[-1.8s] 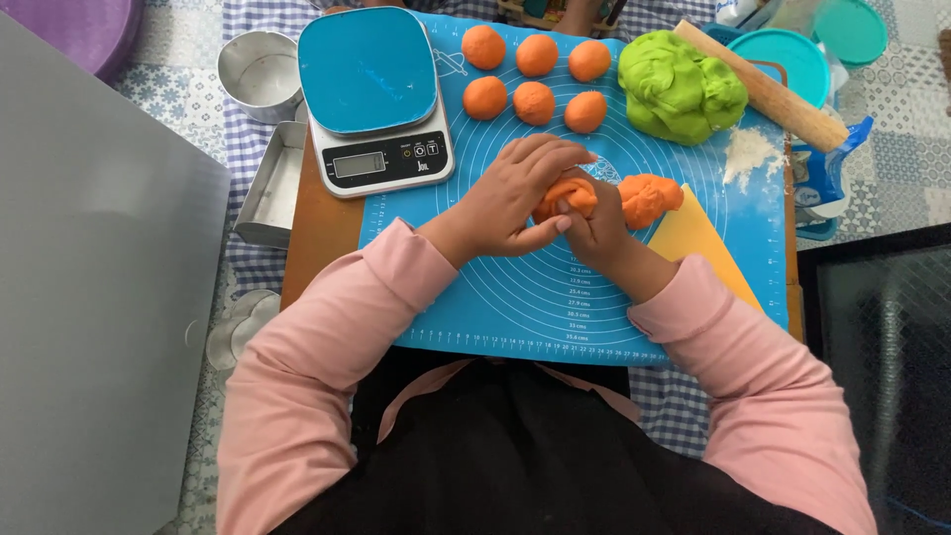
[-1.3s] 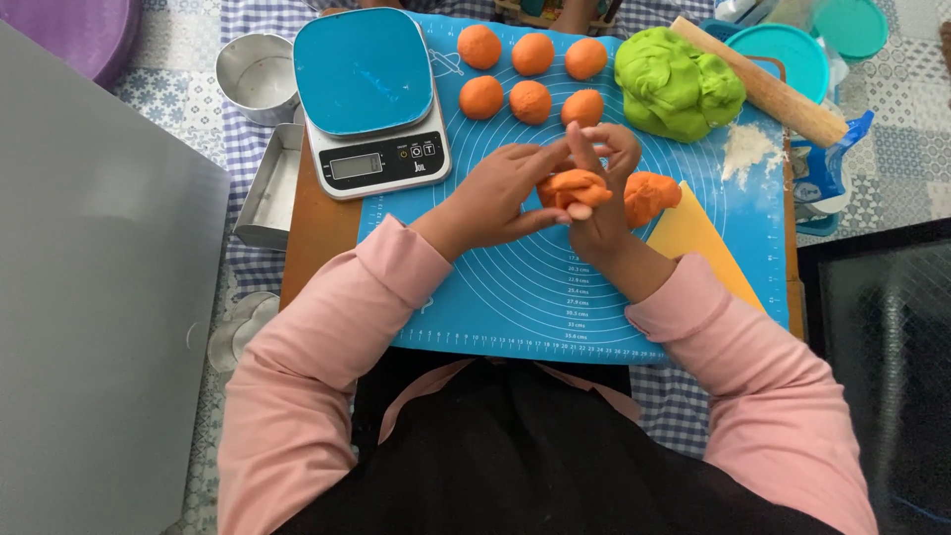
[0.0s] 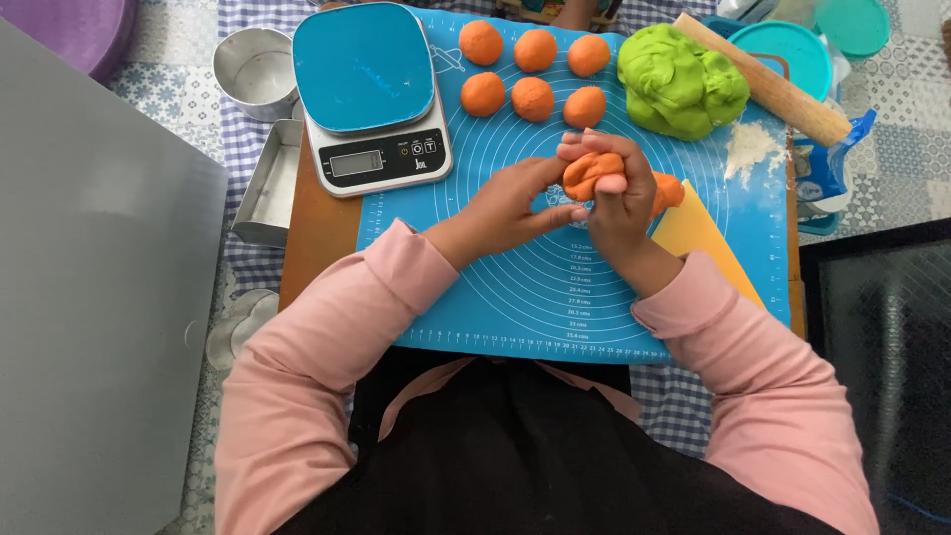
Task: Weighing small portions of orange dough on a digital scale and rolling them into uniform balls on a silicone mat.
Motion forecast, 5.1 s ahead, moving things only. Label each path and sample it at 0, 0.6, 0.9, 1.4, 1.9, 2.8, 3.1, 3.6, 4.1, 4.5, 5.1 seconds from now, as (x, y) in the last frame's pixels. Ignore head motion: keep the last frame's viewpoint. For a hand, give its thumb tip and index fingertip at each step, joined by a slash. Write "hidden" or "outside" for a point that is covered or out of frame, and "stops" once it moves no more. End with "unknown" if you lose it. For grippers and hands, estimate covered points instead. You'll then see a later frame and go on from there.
orange dough ball: (591, 174) (560, 167) (570, 178) (589, 170) (576, 184) (585, 168) (562, 181) (566, 172) (564, 171) (575, 174) (550, 176)
left hand: (578, 213)/(582, 168) (548, 165)/(577, 144) (543, 202)/(587, 149) (569, 194)/(591, 131) (559, 178)/(592, 158) (569, 210)/(565, 121) (567, 207)/(557, 170) (556, 184)/(553, 175) (569, 200)/(573, 132) (568, 200)/(585, 128) (543, 171)/(567, 149)
right hand: (612, 196)/(579, 144) (579, 196)/(628, 111) (552, 207)/(558, 125) (595, 170)/(591, 109) (589, 204)/(591, 116) (583, 170)/(571, 120) (604, 182)/(560, 111) (579, 169)/(561, 107) (583, 154)/(547, 115) (591, 151)/(531, 134) (581, 177)/(531, 124)

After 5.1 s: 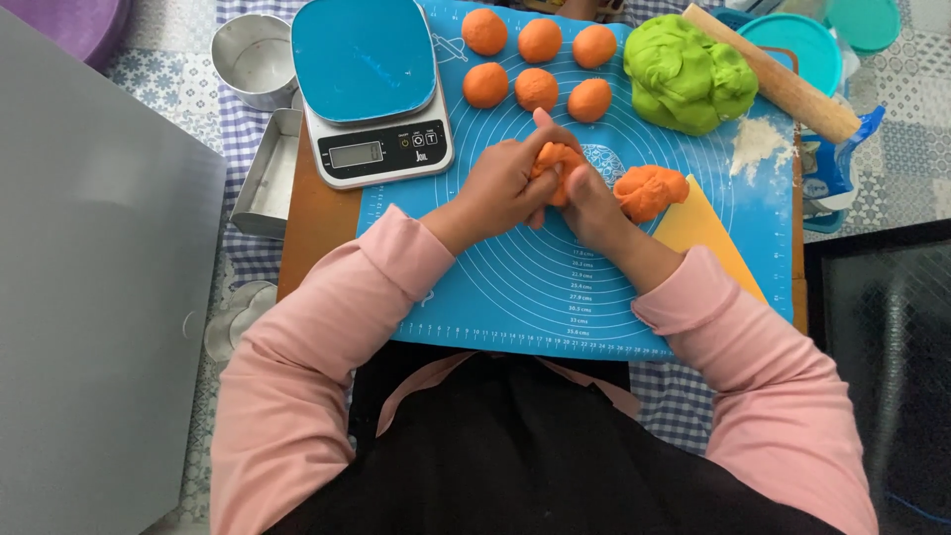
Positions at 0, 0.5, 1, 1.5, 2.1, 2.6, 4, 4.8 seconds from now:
orange dough ball: (557, 171) (563, 166) (563, 166) (553, 162) (560, 172) (567, 173) (538, 154) (583, 158)
left hand: (549, 166)/(575, 144) (578, 205)/(590, 130) (566, 172)/(581, 131) (552, 172)/(581, 134) (546, 169)/(580, 141) (577, 189)/(590, 139) (533, 160)/(557, 133) (572, 184)/(580, 114)
right hand: (589, 172)/(538, 117) (561, 174)/(546, 125) (619, 161)/(535, 145) (569, 185)/(537, 175) (587, 196)/(545, 168) (600, 188)/(558, 167) (570, 158)/(585, 107) (599, 147)/(582, 131)

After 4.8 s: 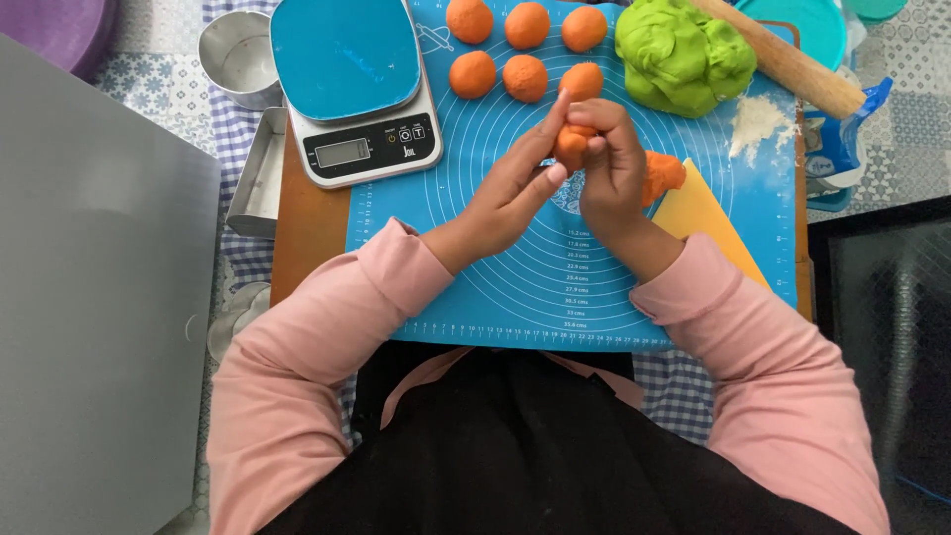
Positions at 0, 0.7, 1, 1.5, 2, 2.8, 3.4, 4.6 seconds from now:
orange dough ball: (574, 146) (551, 149) (556, 154) (551, 160) (565, 136) (546, 138) (569, 136) (546, 148)
left hand: (563, 173)/(568, 100) (548, 143)/(560, 97) (566, 159)/(570, 102) (538, 134)/(567, 146) (556, 145)/(559, 120) (543, 138)/(553, 97) (562, 159)/(570, 96) (565, 154)/(566, 107)
right hand: (588, 134)/(571, 118) (553, 158)/(534, 128) (576, 149)/(554, 136) (542, 175)/(540, 127) (587, 134)/(570, 116) (541, 159)/(562, 98) (590, 146)/(565, 86) (589, 167)/(556, 93)

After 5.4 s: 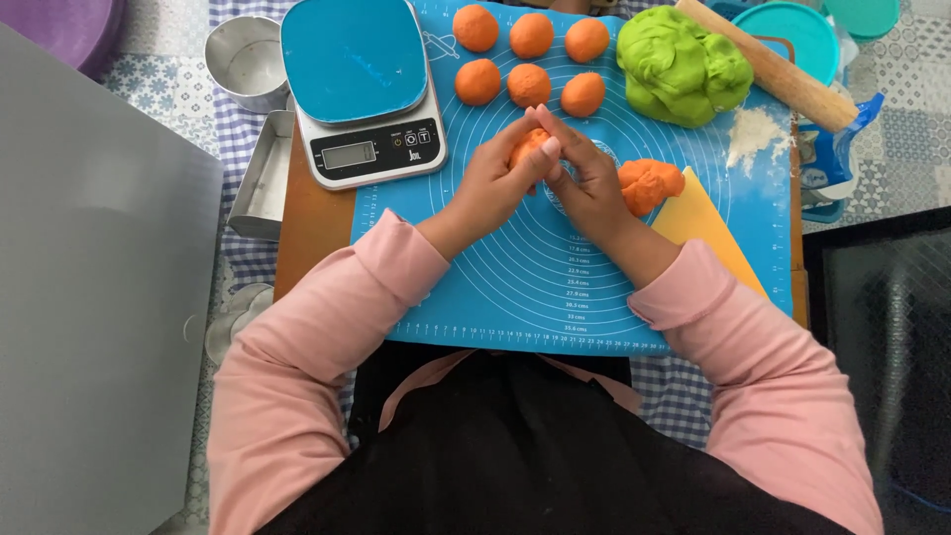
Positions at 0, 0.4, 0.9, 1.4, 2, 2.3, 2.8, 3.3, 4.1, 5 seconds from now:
orange dough ball: (532, 152) (539, 158) (527, 157) (530, 157) (520, 158) (516, 151) (512, 140) (524, 151) (511, 161) (509, 150)
left hand: (555, 144)/(552, 117) (526, 128)/(559, 127) (559, 157)/(554, 145) (530, 130)/(546, 138) (514, 131)/(542, 114) (513, 113)/(532, 105) (501, 109)/(514, 84) (513, 133)/(522, 87) (495, 95)/(525, 137) (472, 95)/(518, 122)
right hand: (552, 165)/(546, 106) (546, 178)/(548, 105) (539, 167)/(562, 91) (550, 167)/(565, 92) (554, 164)/(559, 94) (553, 163)/(556, 93) (534, 168)/(548, 102) (531, 170)/(539, 110) (568, 170)/(570, 99) (505, 203)/(516, 138)

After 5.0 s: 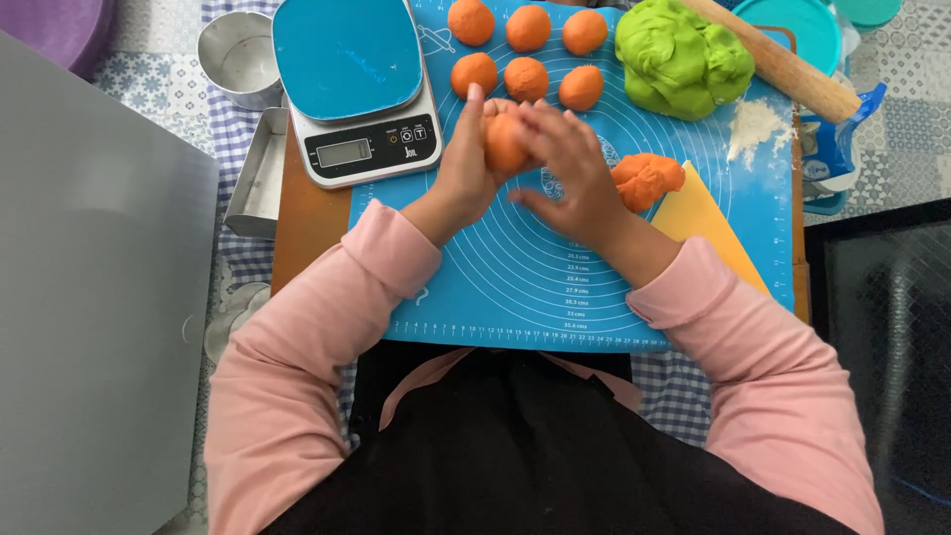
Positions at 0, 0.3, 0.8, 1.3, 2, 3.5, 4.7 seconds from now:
orange dough ball: (507, 143) (537, 137) (547, 133) (552, 142) (553, 145) (535, 174) (495, 148)
left hand: (468, 87)/(515, 113) (525, 117)/(550, 104) (520, 130)/(548, 102) (541, 133)/(536, 138) (542, 135)/(541, 132) (545, 157)/(570, 120) (466, 90)/(510, 128)
right hand: (503, 197)/(513, 130) (531, 160)/(545, 102) (550, 155)/(553, 100) (536, 169)/(563, 96) (558, 160)/(564, 92) (561, 161)/(564, 90) (546, 182)/(534, 101)

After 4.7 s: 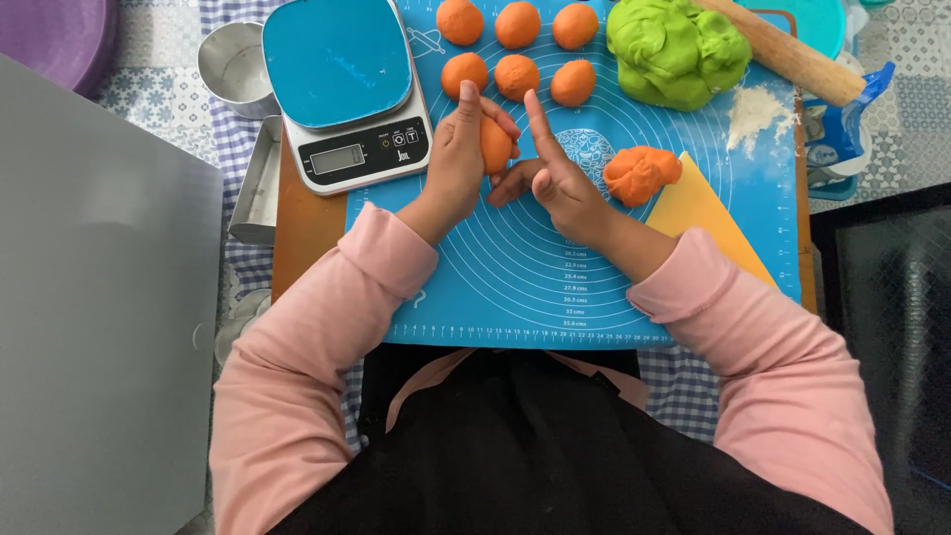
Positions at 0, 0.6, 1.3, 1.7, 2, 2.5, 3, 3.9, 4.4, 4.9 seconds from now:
orange dough ball: (493, 146) (495, 129) (494, 133) (482, 110) (490, 120) (484, 123) (508, 129) (526, 145) (530, 148) (570, 129)
left hand: (460, 88)/(507, 124) (482, 92)/(508, 102) (481, 99)/(510, 108) (479, 99)/(481, 71) (471, 93)/(501, 92) (438, 86)/(506, 101) (493, 99)/(517, 107) (506, 113)/(501, 77) (494, 106)/(495, 67) (500, 104)/(501, 73)
right hand: (543, 178)/(530, 95) (541, 179)/(519, 103) (540, 174)/(520, 104) (536, 167)/(519, 101) (531, 162)/(516, 103) (524, 157)/(521, 108) (514, 167)/(521, 100) (509, 182)/(546, 82) (526, 176)/(525, 109) (562, 157)/(576, 83)

